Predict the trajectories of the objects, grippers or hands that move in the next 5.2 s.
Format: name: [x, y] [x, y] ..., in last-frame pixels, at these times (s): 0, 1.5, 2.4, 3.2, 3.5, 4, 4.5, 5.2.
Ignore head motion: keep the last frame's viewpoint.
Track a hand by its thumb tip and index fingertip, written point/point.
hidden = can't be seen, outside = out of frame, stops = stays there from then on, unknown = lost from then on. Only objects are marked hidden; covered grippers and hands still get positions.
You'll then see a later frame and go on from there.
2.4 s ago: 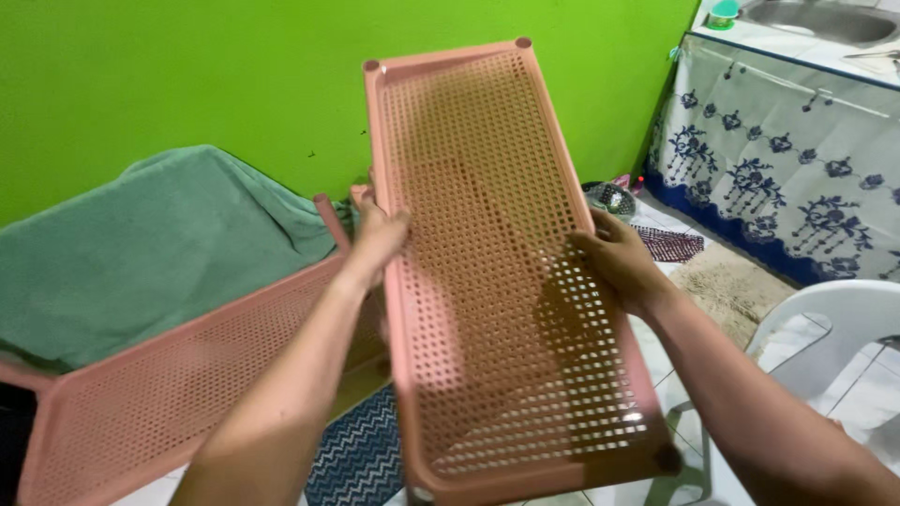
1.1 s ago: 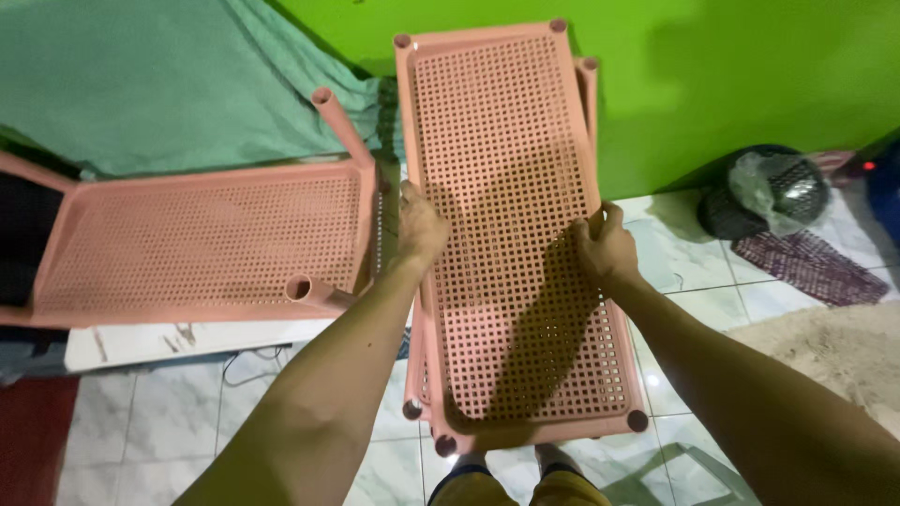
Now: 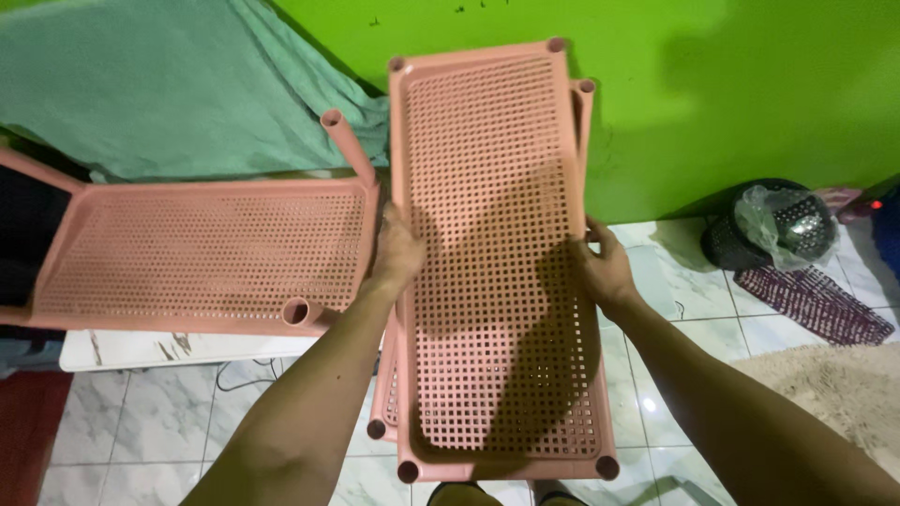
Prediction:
pink perforated shelf panel: [496, 264] [462, 273] [68, 352] stops
pink perforated shelf with legs: [208, 254] [208, 254] [208, 254] [208, 254] [208, 254] [211, 259] [212, 254] [169, 246]
left hand: [418, 233]/[395, 202] [292, 201]/[290, 200] outside outside [1, 182]/outside [105, 188]/[123, 189] [124, 188]/[133, 179] [47, 159]/[68, 154]
right hand: [575, 240]/[585, 223] [545, 229]/[559, 217] outside/[16, 254] outside outside outside/[27, 164] outside/[24, 155] outside

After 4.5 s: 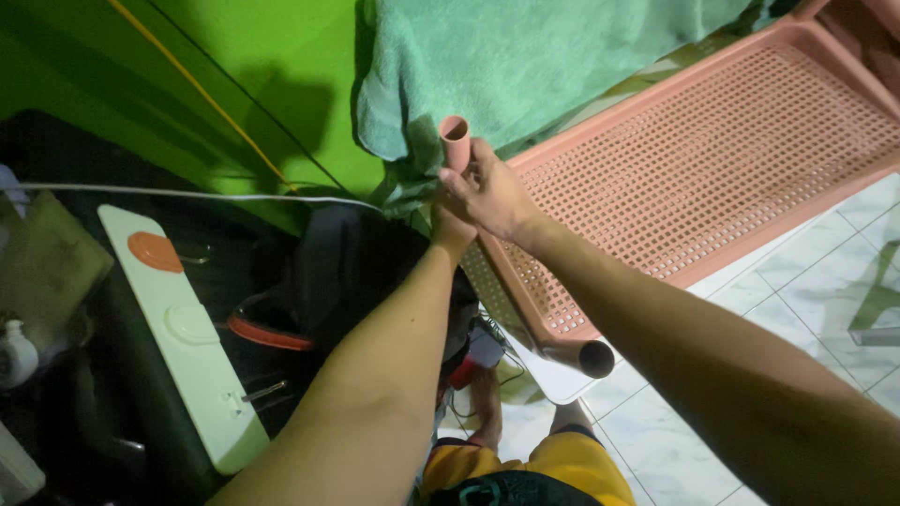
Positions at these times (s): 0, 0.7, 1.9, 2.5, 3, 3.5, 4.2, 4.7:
pink perforated shelf with legs: [682, 183] [714, 169] [856, 86] outside outside [844, 118] [822, 138] [834, 161]
pink plastic tube: [579, 354] [612, 356] hidden hidden hidden hidden hidden hidden
left hand: [484, 179]/[479, 166] [490, 144]/[487, 135] outside outside unknown
right hand: [445, 172]/[462, 150] [457, 128]/[463, 103] unknown

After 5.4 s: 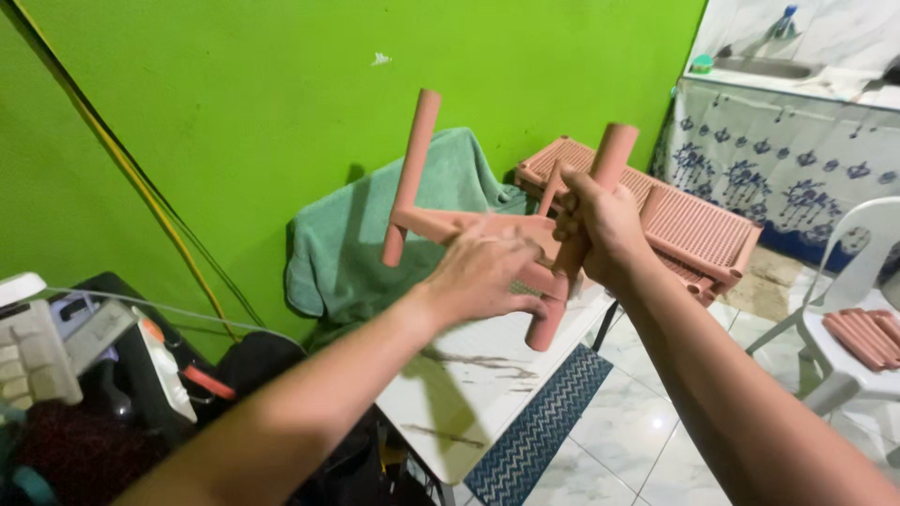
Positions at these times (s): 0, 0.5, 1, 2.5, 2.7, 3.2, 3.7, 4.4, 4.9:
pink plastic tube: [593, 200] [598, 197] [581, 204] [564, 214] stops
pink plastic tube: [650, 208] [644, 181] [638, 191] [628, 192] stops
left hand: [543, 311]/[528, 262] [532, 280]/[544, 272] [519, 285]/[535, 277] [501, 295]/[508, 292] [499, 304]/[496, 300] [511, 294]/[529, 290] [506, 299]/[520, 292] [506, 298]/[513, 291] [495, 305]/[492, 300]
right hand: [566, 170]/[575, 191] [573, 163]/[583, 183] [552, 188]/[568, 214] [540, 204]/[548, 230] [542, 208]/[548, 231] [558, 193]/[556, 218] [551, 197]/[562, 216] [550, 197]/[558, 225] [542, 203]/[542, 220]

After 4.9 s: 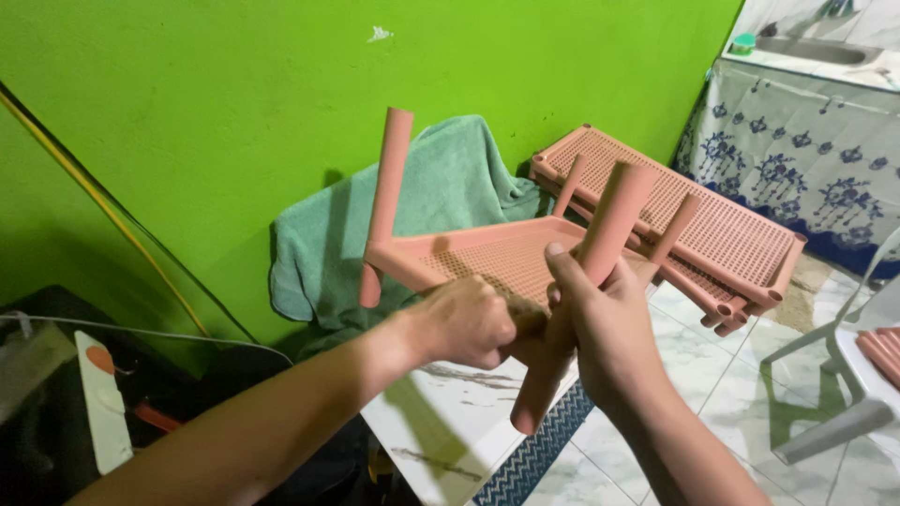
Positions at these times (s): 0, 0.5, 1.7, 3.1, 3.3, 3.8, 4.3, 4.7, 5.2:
pink plastic tube: [593, 256] [582, 250] [581, 261] [568, 265] stops
left hand: [493, 344]/[490, 338] [498, 336]/[509, 332] [497, 342]/[502, 335] [483, 352]/[495, 340] [483, 352]/[496, 343] [483, 356]/[495, 345] [477, 348]/[498, 337] [481, 354]/[489, 346] [483, 352]/[498, 344]
right hand: [558, 241]/[557, 259] [555, 255]/[551, 251] [546, 237]/[566, 275] [539, 233]/[550, 273] [553, 225]/[536, 258] [532, 245]/[544, 282] [529, 254]/[545, 248] [535, 233]/[538, 250] [523, 249]/[538, 275]

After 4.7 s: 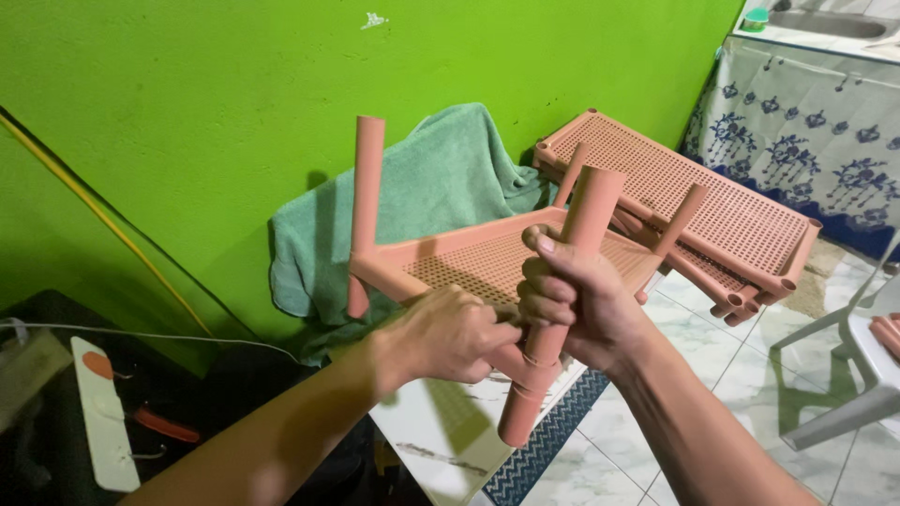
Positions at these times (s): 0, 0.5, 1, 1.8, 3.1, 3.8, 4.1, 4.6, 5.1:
pink perforated shelf with legs: [501, 261] [499, 260] [500, 257] [508, 265] [523, 271] [520, 272] [522, 267] [522, 282] [527, 295]
pink plastic tube: [571, 264] [571, 263] [577, 264] [573, 271] [558, 378] [557, 382] stops
pink plastic tube: [679, 221] [677, 221] [679, 218] [682, 222] [683, 210] [681, 213] [680, 215] [678, 218] [692, 203]
left hand: [483, 353]/[492, 344] [486, 351]/[501, 343] [476, 352]/[468, 357] [463, 358]/[447, 361] [474, 338]/[500, 321] [484, 340]/[498, 327] [488, 338]/[501, 325] [466, 353]/[498, 337] [457, 411]/[491, 366]
right hand: [539, 231]/[542, 248] [526, 246]/[542, 273] [534, 252]/[548, 258] [519, 268]/[539, 276] [562, 394]/[573, 377] [480, 366]/[484, 346] [469, 365]/[477, 343] [623, 321]/[642, 316] [593, 302]/[605, 285]

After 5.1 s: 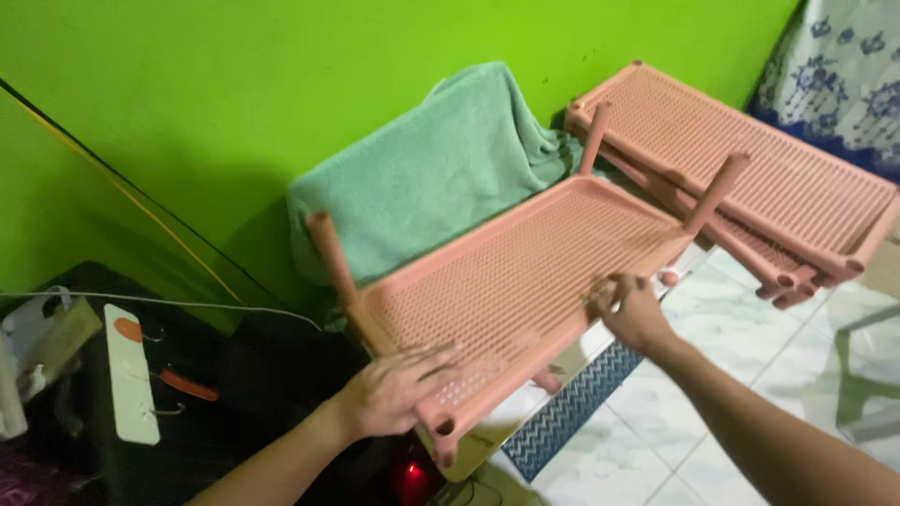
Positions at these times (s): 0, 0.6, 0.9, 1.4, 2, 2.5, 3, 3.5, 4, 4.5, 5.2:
pink perforated shelf with legs: [513, 288] [513, 292] [519, 305] [519, 305] [536, 286] [547, 268] [554, 258] [550, 268] [535, 258] [566, 255] [583, 249]
pink plastic tube: [714, 194] [704, 191] [717, 200] [717, 200] [722, 186] [730, 164] [737, 123] [727, 115] [732, 92] [752, 98] [767, 84]
left hand: [421, 406]/[456, 365] [411, 400]/[435, 372] [416, 431]/[451, 383] [552, 298]/[558, 289] [687, 212]/[665, 180] [716, 213]/[698, 176] [723, 229]/[728, 188] [717, 243]/[737, 187] [684, 200]/[670, 202] [704, 200]/[705, 190] [721, 194]/[730, 167]
right hand: [595, 296]/[612, 278] [591, 330]/[587, 311] [601, 326]/[595, 317] [657, 263]/[660, 259] [693, 198]/[703, 194] [695, 174]/[697, 179] [700, 131]/[699, 139] [681, 119]/[697, 139] [681, 81]/[690, 95] [706, 73]/[716, 92] [727, 99]/[736, 116]

